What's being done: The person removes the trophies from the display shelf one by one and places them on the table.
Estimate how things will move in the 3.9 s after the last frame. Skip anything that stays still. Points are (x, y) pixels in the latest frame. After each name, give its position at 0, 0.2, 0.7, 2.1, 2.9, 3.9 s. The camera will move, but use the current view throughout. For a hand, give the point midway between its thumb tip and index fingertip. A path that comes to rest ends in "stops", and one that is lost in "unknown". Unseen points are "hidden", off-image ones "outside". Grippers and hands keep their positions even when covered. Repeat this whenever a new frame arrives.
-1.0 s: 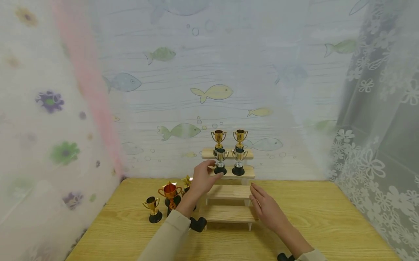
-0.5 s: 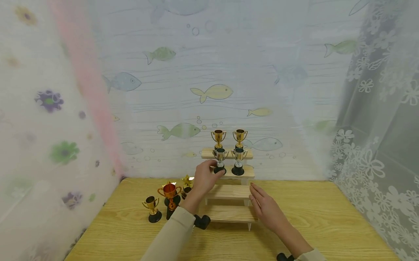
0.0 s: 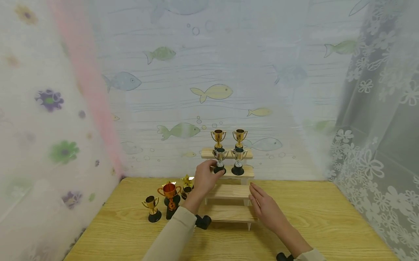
small silver trophy: (220, 162) (220, 161) (219, 161) (213, 167) (208, 175) (198, 186)
left hand: (221, 167) (220, 167) (220, 167) (214, 175) (209, 183) (199, 192)

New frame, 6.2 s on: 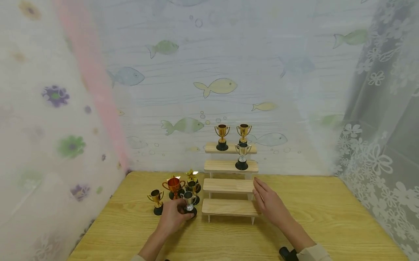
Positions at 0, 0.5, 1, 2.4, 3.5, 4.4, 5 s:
left hand: (190, 212) (190, 213) (191, 215) (188, 198) (214, 178) (228, 168) (236, 163)

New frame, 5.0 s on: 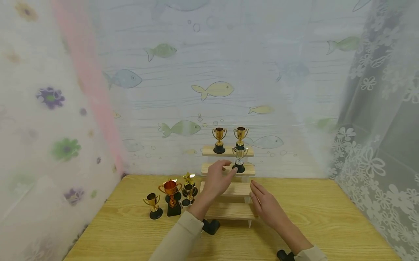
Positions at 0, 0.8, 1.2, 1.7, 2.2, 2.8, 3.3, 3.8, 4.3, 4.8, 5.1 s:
small silver trophy: (240, 159) (240, 160) (239, 160) (240, 160) (239, 159) (236, 159) (230, 159) (227, 162) (221, 166) (214, 171) (208, 174)
left hand: (233, 165) (237, 165) (238, 166) (239, 167) (238, 166) (234, 167) (230, 168) (227, 170) (222, 175) (215, 179) (210, 183)

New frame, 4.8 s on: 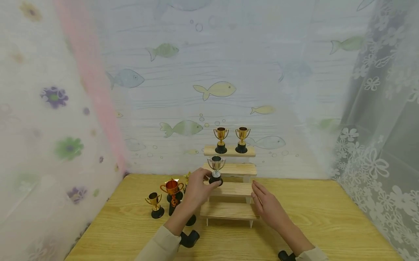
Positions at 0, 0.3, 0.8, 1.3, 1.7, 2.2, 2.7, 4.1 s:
small silver trophy: (216, 170) (210, 174) (202, 177) (196, 179) (189, 183) (180, 189) (174, 196) (173, 213)
left hand: (216, 179) (211, 182) (204, 185) (197, 189) (191, 191) (182, 197) (177, 203) (174, 220)

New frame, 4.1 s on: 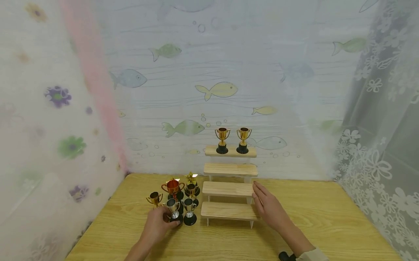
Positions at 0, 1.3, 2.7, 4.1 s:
left hand: (175, 220) (172, 213) (190, 194) (219, 152)

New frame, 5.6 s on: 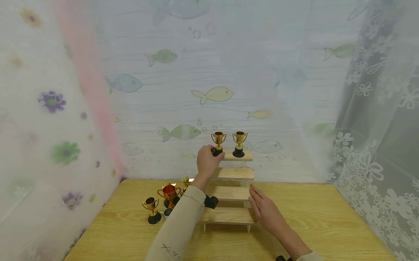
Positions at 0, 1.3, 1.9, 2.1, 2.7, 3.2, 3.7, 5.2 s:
small gold trophy: (219, 144) (217, 144) (213, 145) (212, 147) (211, 152) (210, 155) (208, 162) (198, 183)
left hand: (218, 151) (218, 151) (215, 153) (214, 155) (212, 160) (211, 164) (208, 170) (199, 191)

